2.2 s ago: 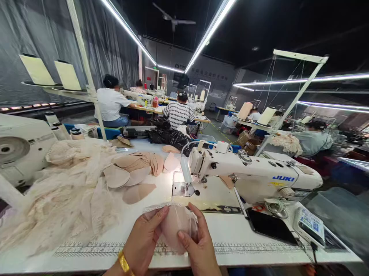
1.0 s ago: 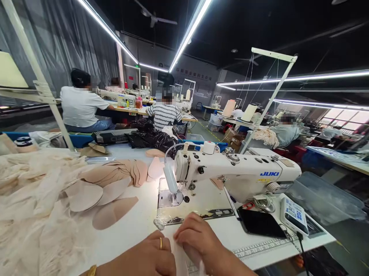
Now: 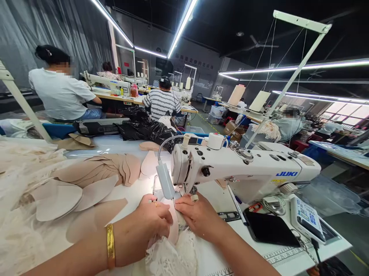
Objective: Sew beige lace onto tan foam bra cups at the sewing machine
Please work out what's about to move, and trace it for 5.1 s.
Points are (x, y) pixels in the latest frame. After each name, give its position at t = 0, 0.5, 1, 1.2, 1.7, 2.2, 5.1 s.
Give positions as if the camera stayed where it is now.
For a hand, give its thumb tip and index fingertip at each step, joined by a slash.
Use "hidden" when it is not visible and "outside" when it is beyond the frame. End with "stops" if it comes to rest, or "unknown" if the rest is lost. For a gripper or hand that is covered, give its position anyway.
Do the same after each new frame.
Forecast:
tan foam bra cup covered with lace: (171, 230) (170, 229) (167, 220) (167, 222) (167, 214) (167, 214) (168, 207)
left hand: (152, 244)/(157, 246) (149, 240)/(155, 243) (146, 224)/(151, 224) (139, 227)/(149, 227) (150, 218)/(162, 217) (153, 218)/(164, 216) (158, 215)/(168, 211)
right hand: (184, 209)/(173, 212) (185, 209)/(173, 211) (186, 210)/(177, 217) (187, 213)/(181, 225) (192, 203)/(181, 203) (189, 203)/(181, 204) (188, 200)/(183, 200)

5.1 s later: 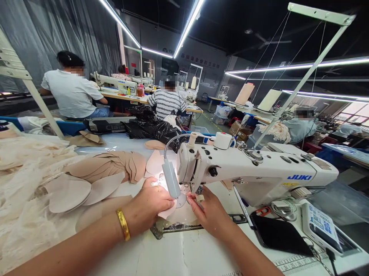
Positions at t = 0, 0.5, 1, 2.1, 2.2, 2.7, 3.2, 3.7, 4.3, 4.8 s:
tan foam bra cup covered with lace: (173, 205) (171, 204) (169, 201) (163, 182) stops
beige lace piece: hidden hidden hidden hidden hidden outside outside outside outside (136, 271)
right hand: (193, 199)/(187, 199) (193, 199)/(187, 200) (188, 210)/(182, 211) (186, 207)/(179, 205) (186, 208)/(180, 205) (183, 217)/(178, 214) outside/(127, 250) (150, 262)/(155, 268) (163, 230)/(169, 238) (164, 219)/(168, 229)

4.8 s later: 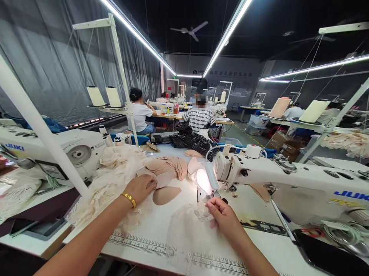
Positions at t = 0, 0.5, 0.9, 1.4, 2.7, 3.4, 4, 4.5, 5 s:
beige lace piece: (190, 228) (189, 227) (189, 225) (192, 229) (183, 191) (187, 191) (185, 190) (185, 186) (186, 186)
tan foam bra cup: (148, 176) (161, 177) (177, 178) (204, 212) (207, 202) (209, 199) (211, 201) stops
right hand: (207, 201)/(209, 211) (207, 200)/(210, 207) (212, 197)/(211, 203) (218, 203)/(216, 201) (218, 204)/(211, 207) (223, 209)/(214, 210) (221, 206)/(212, 203) (222, 203)/(212, 199) (222, 203)/(213, 198)

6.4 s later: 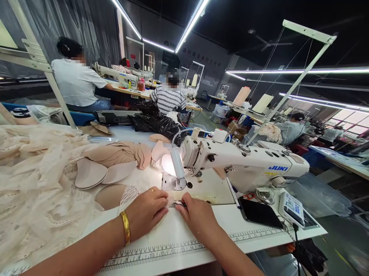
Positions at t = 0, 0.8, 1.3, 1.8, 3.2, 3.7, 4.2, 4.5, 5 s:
beige lace piece: (138, 195) (137, 196) (167, 201) (147, 231) (161, 245) (166, 243) (167, 237) (167, 213) (174, 220)
tan foam bra cup: (171, 207) (170, 206) (172, 200) (156, 231) (170, 247) (173, 245) (171, 241) (174, 217) (176, 201)
dark metal thread snips: (179, 203) (177, 202) (205, 199) stops
left hand: (165, 206)/(166, 210) (165, 207)/(165, 212) (164, 207)/(171, 207) (153, 247)/(163, 239) (165, 224)/(175, 218) (170, 222)/(179, 219) (174, 213)/(180, 221) (173, 218)/(176, 215) (165, 216)/(181, 222)
right hand: (180, 204)/(184, 206) (179, 204)/(181, 206) (179, 200)/(179, 192) (171, 228)/(176, 210) (177, 246)/(185, 207) (181, 240)/(184, 207) (180, 240)/(183, 206) (178, 234)/(180, 204) (189, 192)/(181, 198)

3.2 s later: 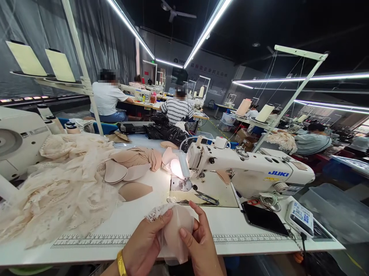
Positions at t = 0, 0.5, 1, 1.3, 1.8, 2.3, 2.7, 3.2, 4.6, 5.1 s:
beige lace piece: (171, 226) (174, 225) (175, 221) (175, 203) (180, 213) (168, 199) (164, 220) (177, 226) (181, 210) (182, 211)
tan foam bra cup: (178, 228) (179, 227) (178, 225) (181, 206) (183, 198) (172, 208) (169, 220) (184, 218) (183, 194) (183, 194)
left hand: (174, 208)/(181, 208) (178, 207)/(185, 208) (181, 202)/(186, 210) (180, 203)/(182, 203) (173, 208)/(186, 213) unknown
right hand: (182, 227)/(190, 202) (186, 223)/(189, 202) (185, 223)/(189, 201) (184, 222)/(186, 199) (195, 192)/(187, 197) (187, 220)/(188, 183) (173, 222)/(187, 191) (184, 206)/(181, 204) (195, 192)/(186, 188) (194, 194)/(185, 188)

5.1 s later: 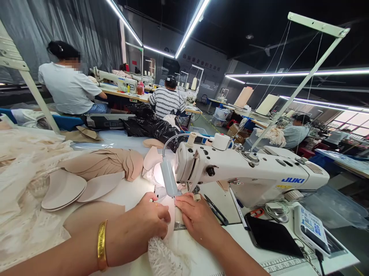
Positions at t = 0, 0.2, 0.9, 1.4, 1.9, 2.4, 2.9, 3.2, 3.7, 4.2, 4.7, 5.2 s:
beige lace piece: (166, 245) (165, 243) (167, 233) (170, 221) (177, 213) (176, 213) (170, 207) (169, 213) (170, 208) stops
tan foam bra cup: (169, 216) (169, 214) (168, 208) (170, 206) (174, 204) (174, 203) (170, 213) (169, 219) (171, 213) (172, 210) stops
dark metal thread snips: (216, 210) (216, 210) (216, 210) (216, 210) (216, 210) (216, 210) (216, 210) (216, 210) (216, 210) (216, 210) (193, 203) (193, 204)
left hand: (153, 233)/(156, 246) (150, 231)/(156, 239) (152, 213)/(156, 226) (161, 202)/(157, 217) (165, 199)/(162, 214) (156, 214)/(164, 216) (157, 227)/(165, 226) (155, 223)/(160, 229) (156, 207)/(161, 219) (159, 205)/(159, 215) (158, 204)/(159, 214) (157, 206)/(159, 217)
right hand: (185, 211)/(172, 204) (186, 211)/(173, 204) (182, 225)/(170, 234) (187, 216)/(176, 220) (191, 205)/(183, 201) (193, 204)/(183, 201) (187, 216)/(176, 213) (194, 212)/(179, 206) (189, 210)/(174, 201) (187, 209)/(173, 197) (192, 201)/(184, 195) (191, 201)/(184, 196)

